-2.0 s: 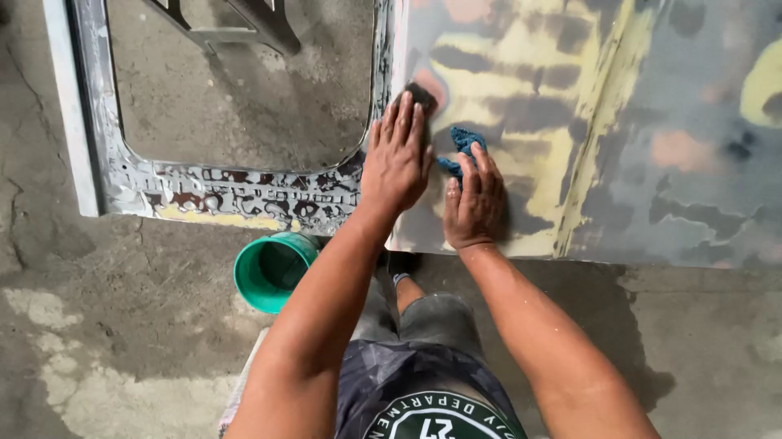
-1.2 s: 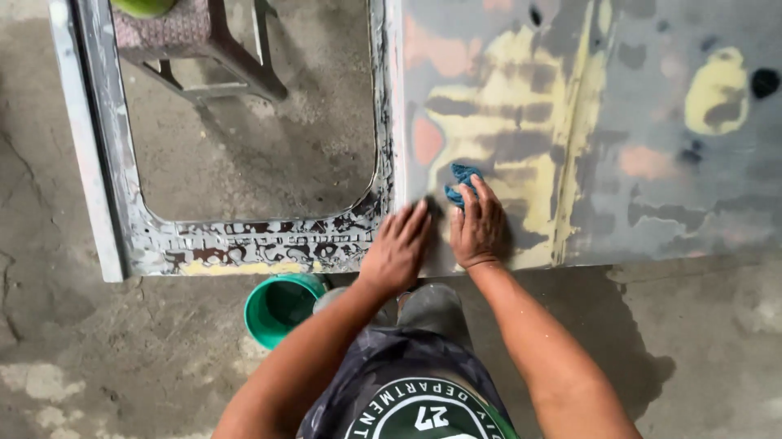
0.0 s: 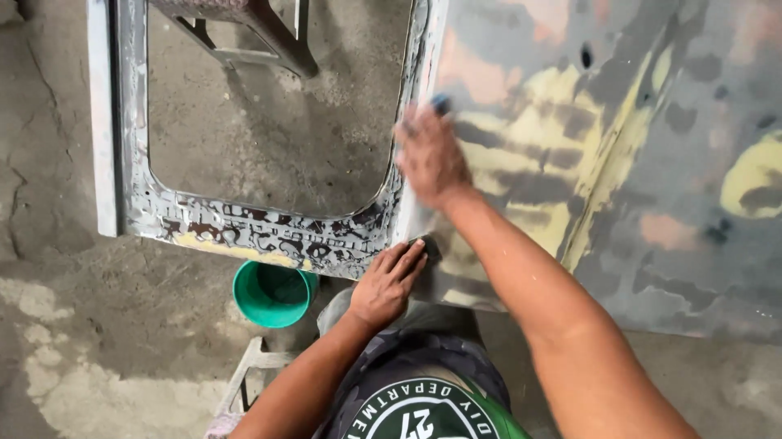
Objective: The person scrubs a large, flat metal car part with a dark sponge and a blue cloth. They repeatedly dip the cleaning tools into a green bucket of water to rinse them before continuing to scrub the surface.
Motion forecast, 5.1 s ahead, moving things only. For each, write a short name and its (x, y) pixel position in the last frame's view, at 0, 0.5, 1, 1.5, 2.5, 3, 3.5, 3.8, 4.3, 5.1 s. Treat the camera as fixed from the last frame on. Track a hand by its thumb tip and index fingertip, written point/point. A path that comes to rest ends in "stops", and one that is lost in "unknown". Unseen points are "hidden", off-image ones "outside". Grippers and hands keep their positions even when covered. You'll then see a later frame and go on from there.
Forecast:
dark sanding sponge: (425, 250) (464, 128) (454, 178) (460, 203) (477, 123) (484, 65) (469, 50) (443, 219) (501, 217) (428, 234)
blue cloth: (437, 107) (580, 87) (586, 78) (583, 78) (582, 79) (580, 82) (579, 83) (578, 80) (575, 82) (595, 158)
left hand: (405, 283)/(421, 254) (475, 174)/(460, 127) (464, 225)/(447, 181) (463, 247)/(454, 201) (476, 179)/(471, 127) (486, 128)/(477, 73) (467, 105)/(463, 53) (437, 270)/(437, 224) (496, 268)/(498, 222) (453, 275)/(427, 237)
right hand: (402, 152)/(400, 124) (522, 127)/(548, 93) (534, 117)/(575, 78) (534, 118)/(566, 80) (538, 115)/(580, 80) (538, 118)/(580, 81) (536, 116)/(578, 82) (536, 115)/(577, 81) (541, 119)/(568, 86) (556, 199)/(562, 168)

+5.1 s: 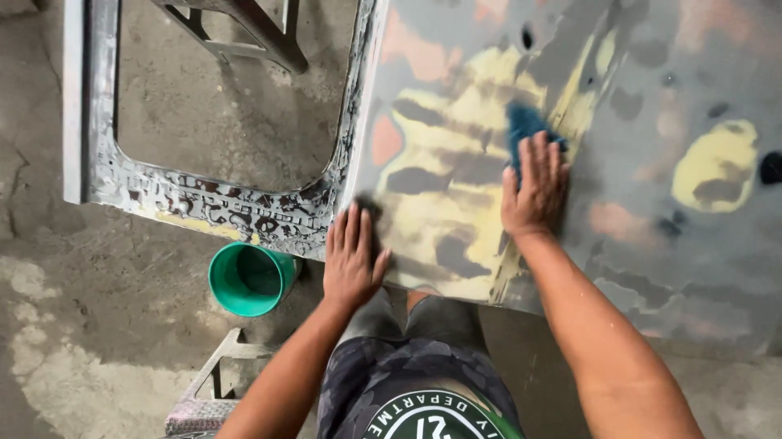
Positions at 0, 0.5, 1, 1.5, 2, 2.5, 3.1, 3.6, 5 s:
dark sanding sponge: (364, 207) (377, 204) (374, 242) (392, 222) (459, 116) (480, 112) (557, 89) (539, 38) (595, 48)
blue cloth: (530, 135) (473, 202) (445, 230) (430, 224) (618, 108) (632, 96) (604, 88) (602, 90) (611, 90)
left hand: (389, 251)/(362, 210) (382, 253)/(372, 208) (365, 287)/(370, 241) (403, 271)/(391, 225) (490, 162)/(456, 119) (513, 162)/(481, 114) (550, 147)/(552, 94) (539, 95)/(537, 40) (584, 103)/(579, 47)
right hand: (494, 177)/(499, 145) (469, 237)/(470, 208) (446, 258)/(451, 229) (428, 262)/(419, 231) (581, 145)/(608, 108) (588, 128)/(625, 96) (571, 127)/(591, 91) (571, 124)/(593, 90) (569, 120)/(598, 88)

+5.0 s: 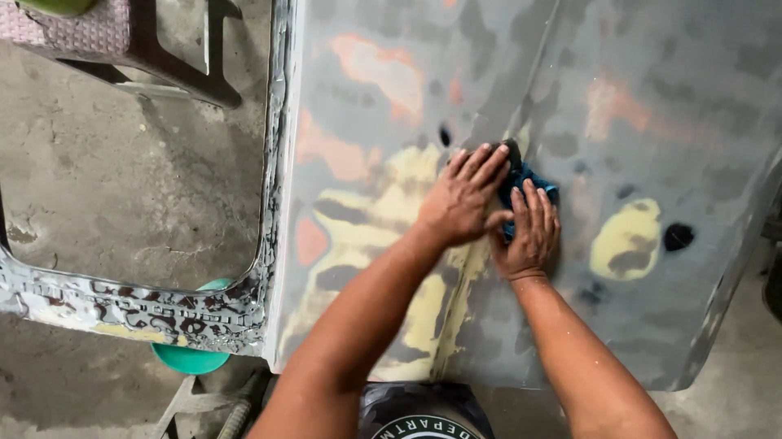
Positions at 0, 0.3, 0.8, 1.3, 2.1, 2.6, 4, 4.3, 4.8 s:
dark sanding sponge: (508, 155) (422, 82) (514, 143) (484, 175) (312, 83) (313, 78) (486, 184) (520, 127) (512, 89)
left hand: (502, 208)/(494, 151) (461, 137)/(418, 88) (513, 192)/(502, 132) (487, 242)/(482, 184) (369, 113)/(312, 85) (378, 113)/(326, 80) (489, 244)/(483, 190) (526, 189)/(516, 132) (527, 148)/(507, 91)

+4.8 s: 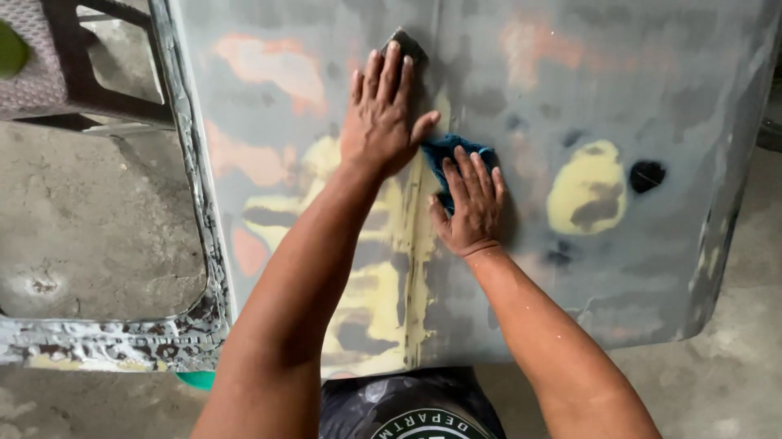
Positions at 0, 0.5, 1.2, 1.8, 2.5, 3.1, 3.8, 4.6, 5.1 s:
dark sanding sponge: (406, 51) (273, 216) (252, 265) (262, 294) (259, 295) (293, 290) (353, 288) (482, 299) (448, 267)
blue cloth: (456, 163) (429, 79) (299, 42) (274, 122) (381, 96) (455, 256) (514, 273) (634, 183) (454, 231)
left hand: (438, 111)/(405, 55) (312, 258)/(271, 223) (291, 303)/(249, 272) (289, 337)/(261, 301) (288, 338)/(257, 301) (314, 340)/(291, 296) (376, 332)/(352, 293) (500, 346)/(479, 306) (483, 310)/(456, 271)
right hand: (433, 195)/(447, 160) (392, 122)/(416, 68) (290, 96)/(276, 47) (289, 164)/(266, 133) (354, 157)/(362, 109) (450, 283)/(452, 274) (577, 276)/(594, 255) (635, 207)/(655, 172) (469, 245)/(455, 218)

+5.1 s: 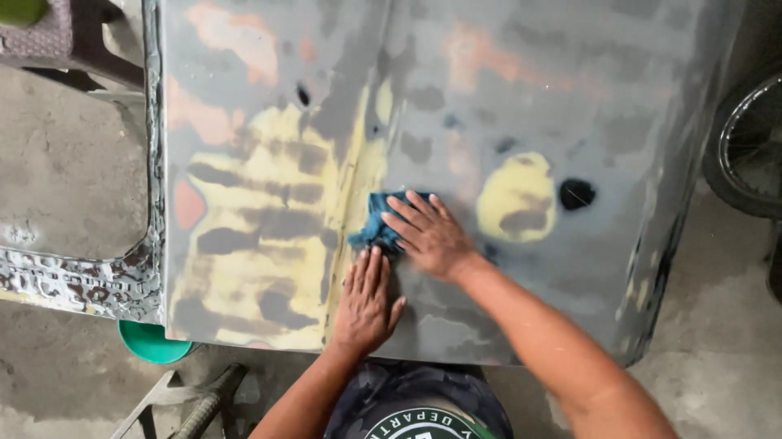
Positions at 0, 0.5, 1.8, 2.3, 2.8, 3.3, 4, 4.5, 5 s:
dark sanding sponge: (376, 252) (386, 253) (463, 162) (468, 173) (465, 163) (453, 170) (409, 30) (413, 9) (408, 22)
blue cloth: (389, 219) (355, 144) (523, 124) stops
left hand: (404, 300)/(383, 257) (398, 305)/(387, 263) (463, 220)/(461, 164) (464, 233)/(463, 178) (463, 225)/(462, 171) (451, 228)/(448, 177) (445, 92)/(416, 42) (446, 69)/(412, 14) (443, 91)/(410, 37)
right hand: (401, 236)/(389, 206) (359, 182)/(349, 141) (497, 144)/(527, 115) (498, 145)/(529, 116) (497, 144)/(526, 116) (495, 144)/(526, 114) (499, 146)/(531, 116) stops

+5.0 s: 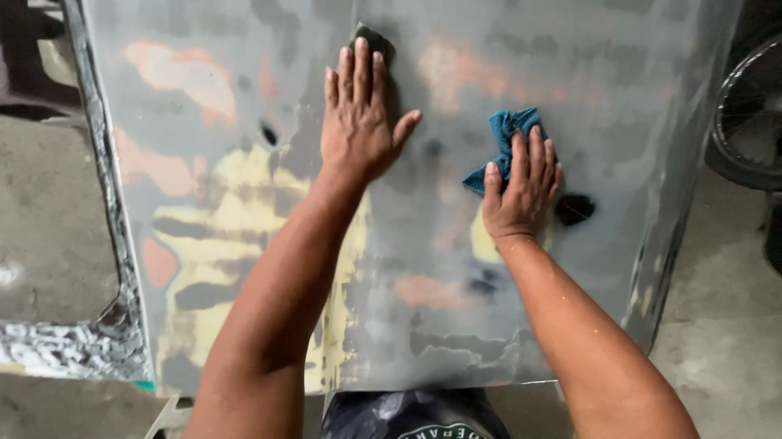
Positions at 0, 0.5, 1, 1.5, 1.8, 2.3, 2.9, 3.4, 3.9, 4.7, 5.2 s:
dark sanding sponge: (373, 44) (379, 30) (399, 51) (417, 74) (477, 194) (436, 272) (427, 147) (442, 112) (515, 91) (463, 57) (368, 222)
blue cloth: (511, 144) (510, 145) (509, 146) (507, 151) (515, 140) (504, 119) (635, 146) (615, 156) (623, 153) (622, 155) (572, 97)
left hand: (420, 117)/(377, 59) (424, 101)/(383, 42) (437, 111)/(402, 53) (439, 136)/(417, 77) (463, 259)/(473, 201) (463, 329)/(439, 279) (471, 197)/(434, 154) (493, 170)/(458, 124) (547, 148)/(516, 99) (488, 117)/(461, 69) (421, 277)/(398, 234)
right hand: (489, 170)/(517, 136) (491, 167)/(520, 133) (491, 168)/(519, 135) (494, 176)/(518, 137) (497, 174)/(520, 134) (480, 147)/(504, 105) (596, 171)/(630, 144) (601, 184)/(620, 149) (613, 182)/(631, 148) (617, 178)/(638, 145) (551, 117)/(582, 75)

